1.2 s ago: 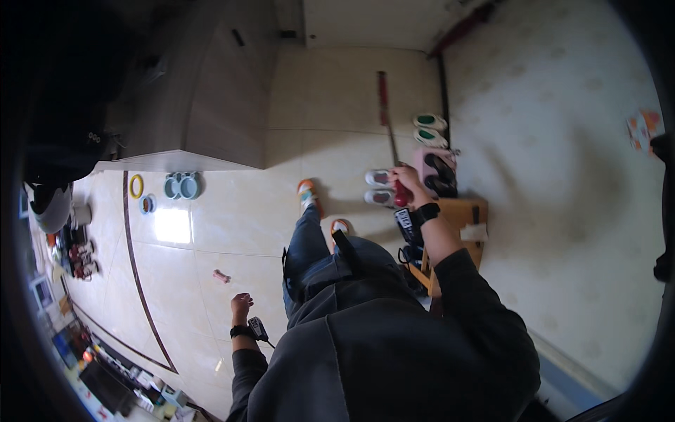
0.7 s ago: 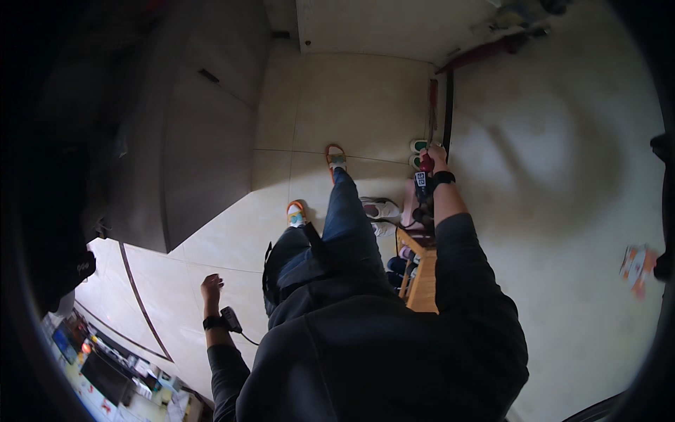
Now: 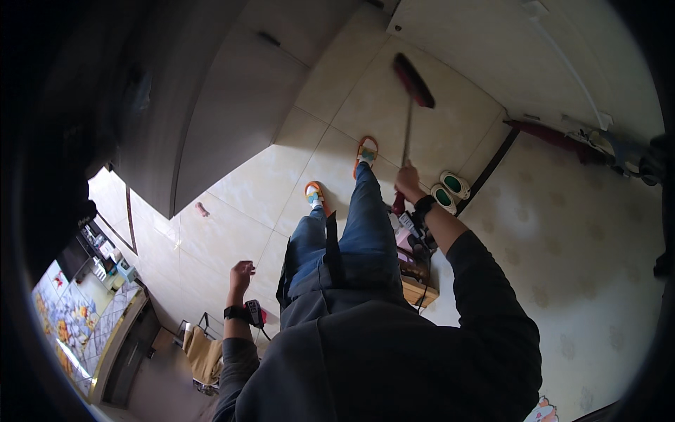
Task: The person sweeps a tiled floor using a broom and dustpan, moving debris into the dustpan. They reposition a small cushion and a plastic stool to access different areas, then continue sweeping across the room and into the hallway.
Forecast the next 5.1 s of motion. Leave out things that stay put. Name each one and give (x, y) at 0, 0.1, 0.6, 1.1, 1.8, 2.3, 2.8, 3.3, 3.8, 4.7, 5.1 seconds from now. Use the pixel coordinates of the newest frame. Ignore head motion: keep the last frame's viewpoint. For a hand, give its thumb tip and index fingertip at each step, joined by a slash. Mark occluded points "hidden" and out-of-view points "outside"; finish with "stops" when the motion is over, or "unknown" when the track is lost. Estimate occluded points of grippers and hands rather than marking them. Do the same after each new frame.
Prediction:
red broom with metal handle: (408, 127) (374, 134) (301, 182) (302, 177) (297, 176) (321, 166) (413, 216) (538, 246) (401, 322) (226, 322) (245, 345)
white panelled door: (533, 58) (533, 58) (533, 58) (577, 6) (542, 78) (560, 163) (536, 340) (506, 360) (442, 379) (438, 409) (450, 417)
left hand: (249, 263)/(251, 262) (248, 255)/(250, 254) (307, 214)/(318, 221) (304, 234)/(300, 236) (263, 245)/(256, 248) (281, 225)/(270, 226) (331, 238)/(314, 226) (454, 238)/(437, 210) (332, 315)/(319, 297) (223, 331)/(222, 330) (249, 357)/(253, 359)
right hand: (396, 175)/(398, 174) (374, 186)/(374, 181) (307, 221)/(305, 226) outside outside/(489, 4) (505, 221)/(528, 217) (449, 360)/(456, 355) (397, 395)/(403, 392) outside outside outside

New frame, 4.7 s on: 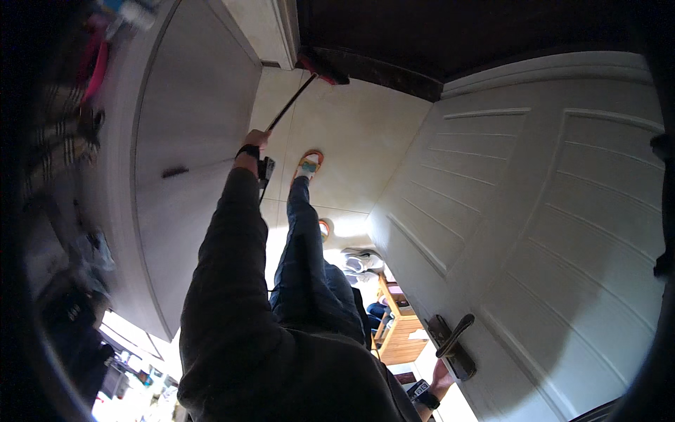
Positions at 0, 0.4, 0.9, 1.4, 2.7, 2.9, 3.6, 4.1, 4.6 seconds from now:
red broom with metal handle: (292, 101) (295, 149) (286, 205) (348, 99) (310, 190) (307, 230) (335, 190) (341, 159) (347, 64)
white panelled door: (512, 227) (527, 204) (548, 165) (554, 150) (511, 81) (503, 46) (485, 2) stops
left hand: (273, 133)/(264, 147) (287, 191)/(286, 208) (276, 267)/(274, 276) (337, 134)/(331, 140) (321, 240)/(324, 246) (329, 283)/(335, 290) (355, 236)/(352, 238) (376, 222)/(371, 223) (342, 274)/(337, 274)
right hand: (459, 352)/(463, 349) (496, 321)/(499, 316) (530, 257)/(531, 251) (534, 257)/(533, 252) (510, 111)/(508, 101) (483, 68)/(485, 58) (418, 16)/(414, 12) (351, 189)/(356, 193) (356, 76)/(355, 84)

